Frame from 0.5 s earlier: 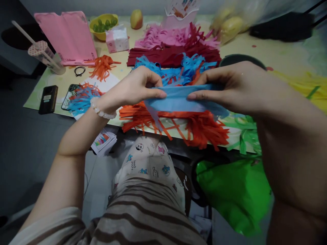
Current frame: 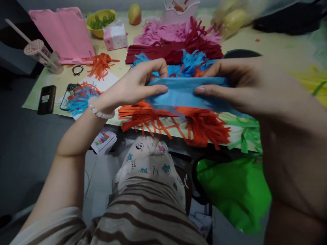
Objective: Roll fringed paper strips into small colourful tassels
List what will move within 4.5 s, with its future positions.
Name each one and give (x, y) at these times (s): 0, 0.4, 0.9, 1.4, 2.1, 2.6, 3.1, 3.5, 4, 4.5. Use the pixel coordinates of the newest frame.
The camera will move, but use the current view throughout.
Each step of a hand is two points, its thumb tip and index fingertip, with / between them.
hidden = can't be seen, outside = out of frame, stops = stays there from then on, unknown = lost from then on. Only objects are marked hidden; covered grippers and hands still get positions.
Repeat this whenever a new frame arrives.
blue fringed paper strip: (181, 94) (181, 101) (179, 101) (182, 104) (179, 101) (180, 97) (174, 101) (175, 104) (177, 103) (174, 119)
left hand: (169, 92)/(161, 87) (162, 92)/(163, 94) (161, 96)/(158, 103) (163, 104)/(166, 104) (176, 102)/(165, 108) (160, 94)/(166, 95) (167, 102)/(162, 97) (169, 104)/(163, 103) (163, 105)/(166, 106) (170, 121)/(173, 120)
right hand: (191, 93)/(199, 91) (200, 101)/(196, 98) (209, 110)/(192, 115) (194, 113)/(181, 91) (190, 104)/(191, 107) (195, 103)/(194, 99) (188, 105)/(185, 95) (188, 108)/(187, 103) (188, 107)/(188, 106) (181, 130)/(171, 131)

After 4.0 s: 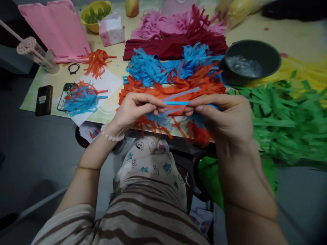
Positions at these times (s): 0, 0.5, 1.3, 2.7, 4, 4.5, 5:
blue fringed paper strip: (176, 103) (173, 121) (168, 114) (167, 114) (160, 123) (159, 121) (138, 117)
left hand: (162, 106)/(165, 107) (169, 123)/(173, 122) (162, 111)/(165, 108) (175, 96)/(171, 99) (167, 111)/(163, 109) (167, 109)/(163, 107) (132, 98)/(129, 99)
right hand: (189, 107)/(188, 106) (181, 132)/(170, 134) (167, 119)/(164, 117) unknown

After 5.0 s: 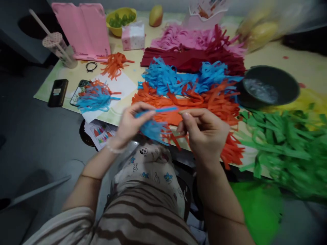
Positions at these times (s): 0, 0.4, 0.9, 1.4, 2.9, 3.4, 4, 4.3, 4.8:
blue fringed paper strip: (152, 124) (102, 62) (111, 65) stops
dark red fringed paper strip: hidden hidden hidden (189, 45) (201, 111) (194, 121) (199, 116) (205, 116) (209, 120)
left hand: (151, 105)/(146, 104) (120, 55)/(110, 53) (163, 54)/(163, 51) (186, 42)/(191, 35) (174, 112)/(189, 96) (178, 117)/(172, 114) (188, 118)/(185, 111) (192, 115)/(175, 111) (196, 117)/(175, 111)
right hand: (185, 114)/(183, 115) (192, 100)/(188, 102) (192, 61)/(189, 61) (187, 60)/(187, 57) (249, 122)/(220, 108) (207, 127)/(203, 110) (209, 122)/(222, 124) (217, 120)/(231, 124) (230, 127)/(234, 126)

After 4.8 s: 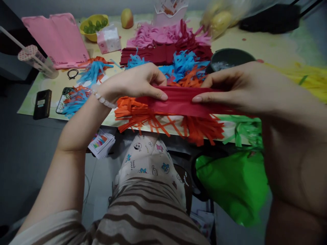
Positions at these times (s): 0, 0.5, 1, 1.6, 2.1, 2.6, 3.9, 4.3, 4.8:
dark red fringed paper strip: (180, 101) (179, 101) (180, 102) (175, 101) (173, 101) (173, 100) (173, 99) (174, 98) (172, 109)
left hand: (169, 101)/(152, 100) (167, 104)/(153, 100) (160, 94)/(166, 97) (165, 98)/(153, 106) (166, 98)/(160, 98) (169, 99)/(157, 100) (168, 97)/(162, 99) (162, 98)/(165, 100) (166, 110)/(167, 110)
right hand: (192, 102)/(202, 104) (189, 102)/(198, 102) (202, 103)/(197, 102) (201, 110)/(186, 113) (183, 106)/(181, 99) (183, 102)/(184, 104) (182, 103)/(184, 98) (185, 103)/(184, 98) (187, 113)/(174, 117)

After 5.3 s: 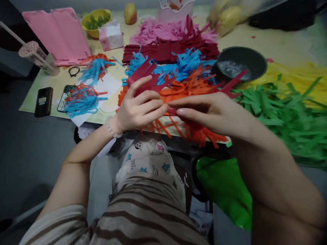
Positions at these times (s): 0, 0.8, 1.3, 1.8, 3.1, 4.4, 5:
dark red fringed paper strip: (170, 110) (178, 103) (179, 106) (176, 108) (164, 123) (78, 116) (78, 102)
left hand: (165, 109)/(164, 110) (173, 95)/(175, 92) (178, 94)/(175, 100) (176, 94)/(178, 96) (175, 110)/(171, 111) (66, 106)/(61, 103) (99, 103)/(99, 101)
right hand: (177, 113)/(171, 110) (170, 100)/(170, 96) (225, 61)/(228, 61) (237, 52)/(232, 58) (173, 105)/(173, 109) (143, 121)/(143, 111) (186, 66)/(183, 67)

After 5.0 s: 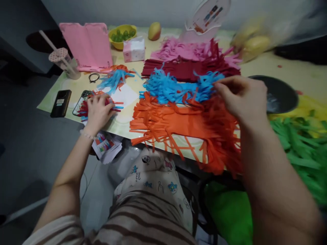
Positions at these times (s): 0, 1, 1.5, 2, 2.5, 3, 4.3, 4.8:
dark red fringed paper strip: hidden (195, 69) (197, 66) (196, 53) outside (191, 76) (210, 126) (215, 124)
left hand: (115, 110)/(115, 108) (184, 76)/(189, 76) (187, 77)/(190, 70) (188, 50)/(197, 43) outside (173, 95)/(179, 91) (194, 125)/(180, 123) (202, 123)/(177, 118)
right hand: (214, 89)/(209, 89) (197, 76)/(197, 77) (201, 68)/(199, 70) (188, 74)/(189, 66) (193, 62)/(189, 57) (192, 95)/(194, 65) (219, 127)/(224, 126) (228, 134)/(238, 127)

